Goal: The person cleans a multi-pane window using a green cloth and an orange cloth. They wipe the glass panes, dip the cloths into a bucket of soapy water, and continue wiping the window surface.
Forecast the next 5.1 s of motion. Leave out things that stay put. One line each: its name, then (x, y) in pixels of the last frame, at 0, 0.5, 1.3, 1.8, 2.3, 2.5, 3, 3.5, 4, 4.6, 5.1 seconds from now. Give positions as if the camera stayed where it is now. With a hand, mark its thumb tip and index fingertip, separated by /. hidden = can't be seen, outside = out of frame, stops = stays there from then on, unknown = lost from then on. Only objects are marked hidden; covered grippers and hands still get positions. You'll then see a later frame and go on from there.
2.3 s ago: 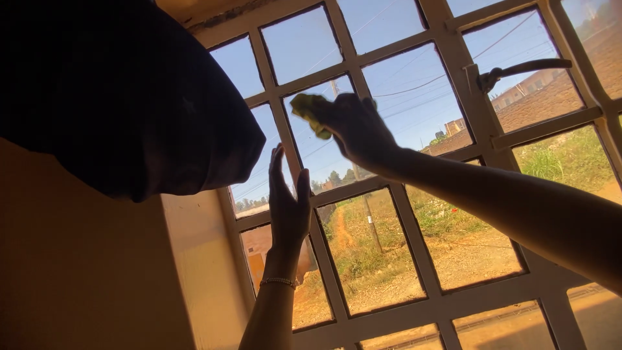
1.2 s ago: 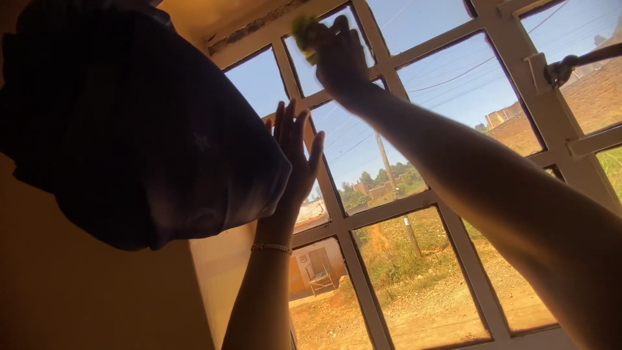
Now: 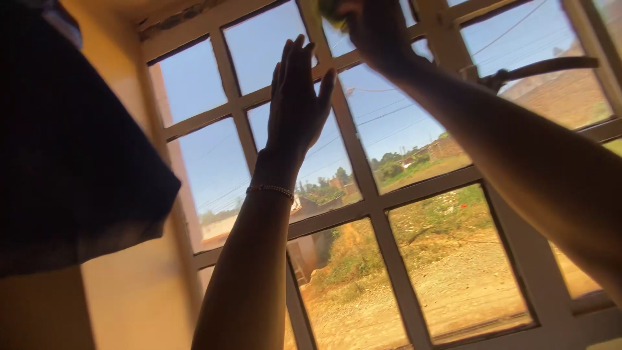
green cloth: (332, 13) (340, 32) outside outside outside outside outside outside outside outside outside
left hand: (331, 75)/(309, 42) (351, 72)/(331, 36) (401, 82)/(372, 47) (401, 85)/(375, 52) outside outside outside outside outside outside outside
right hand: (341, 29)/(339, 29) (356, 19)/(348, 20) (429, 5)/outside outside outside outside outside outside outside outside outside

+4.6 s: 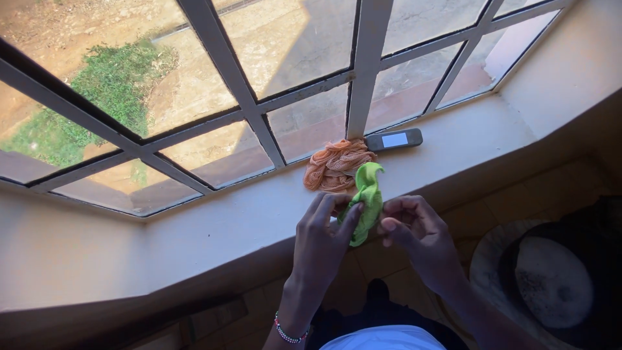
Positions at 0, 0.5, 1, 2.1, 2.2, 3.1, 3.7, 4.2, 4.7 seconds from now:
green cloth: (365, 202) (374, 206) (372, 201) (397, 238) (395, 239) (394, 222) (347, 234) (310, 250) (457, 270)
left hand: (360, 210)/(352, 200) (360, 218)/(360, 208) (328, 217)/(328, 214) (340, 218)/(351, 215) (346, 218)/(356, 216) (373, 222)/(367, 207) (350, 241)/(338, 223) (307, 250)/(304, 232) (407, 245)/(404, 237)
right hand: (391, 219)/(389, 210) (406, 205)/(392, 209) (429, 194)/(420, 195) (420, 206)/(413, 203) (412, 209)/(404, 206) (401, 223)/(388, 202) (365, 237)/(355, 216) (339, 239)/(330, 213) (445, 270)/(440, 266)

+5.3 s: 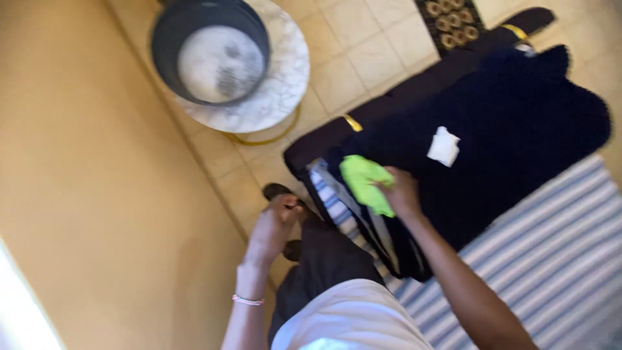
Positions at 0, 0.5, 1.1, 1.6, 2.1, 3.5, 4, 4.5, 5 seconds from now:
green cloth: (367, 183) (407, 198) stops
orange cloth: outside outside (194, 309) (290, 105) (289, 110) (285, 122) (282, 116) (290, 126) (300, 115)
left hand: (297, 210)/(290, 201) (203, 278)/(178, 278) (204, 314)/(173, 310) (280, 117)/(273, 109) (275, 134)/(271, 128) (272, 131)/(269, 130) (282, 129)/(281, 132) (282, 119)/(288, 121) (295, 98)/(296, 106)
right hand: (375, 182)/(381, 171) (299, 195)/(291, 186) (273, 198)/(267, 205) (301, 108)/(300, 109) (294, 119)/(294, 105) (304, 134)/(296, 120) (295, 129)/(290, 117) (282, 112)/(287, 115) (307, 104)/(301, 107)

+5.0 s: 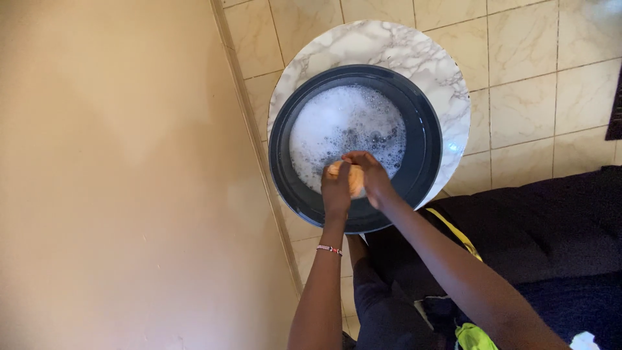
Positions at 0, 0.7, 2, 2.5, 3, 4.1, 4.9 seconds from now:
orange cloth: (349, 179) (362, 102) (360, 172) (403, 179) (410, 163) (388, 144) hidden
left hand: (348, 162)/(345, 164) (334, 145)/(322, 137) (374, 191)/(351, 167) (404, 195)/(394, 167) (414, 172)/(384, 154) (370, 212)/(355, 189) outside
right hand: (358, 157)/(349, 156) (354, 105)/(352, 97) (371, 164)/(353, 155) (392, 140)/(379, 134) (421, 153)/(401, 135) (380, 127)/(380, 133) unknown

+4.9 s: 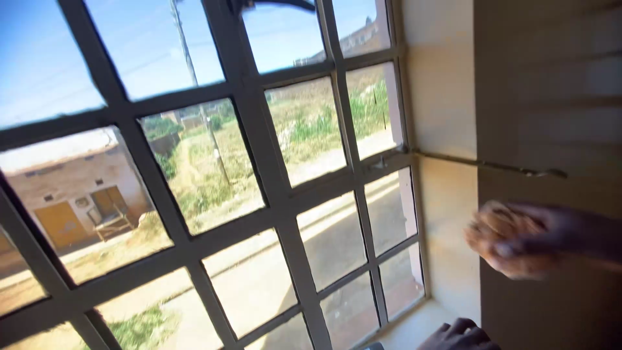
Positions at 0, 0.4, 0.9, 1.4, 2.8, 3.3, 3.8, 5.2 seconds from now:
orange cloth: (505, 239) outside outside hidden hidden hidden (275, 147) hidden
left hand: outside/(467, 327) (297, 149)/(296, 115) (201, 15)/outside (194, 11)/outside (256, 180)/(258, 166) unknown
right hand: (479, 209)/(472, 213) outside outside outside unknown

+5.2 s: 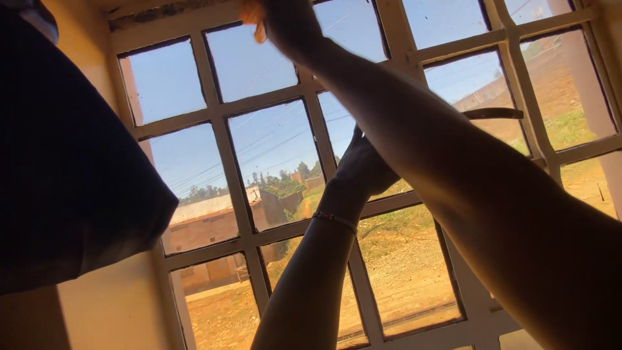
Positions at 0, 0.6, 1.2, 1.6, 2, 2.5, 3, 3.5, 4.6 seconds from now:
orange cloth: (254, 17) (266, 29) (212, 51) (192, 147) (176, 222) outside outside (163, 312) (157, 291)
left hand: (416, 151)/(408, 124) (303, 166)/(276, 127) (304, 188)/(277, 144) (277, 228)/(251, 186) (211, 257)/(197, 253) (184, 237)/(177, 230) outside outside outside/(180, 346)
right hand: (250, 7)/outside (274, 47)/(266, 15) (206, 51)/(202, 40) (151, 171)/(140, 164) (183, 221)/(168, 216) (177, 293)/(163, 272) outside (170, 327)/(179, 297) (166, 325)/(169, 301)

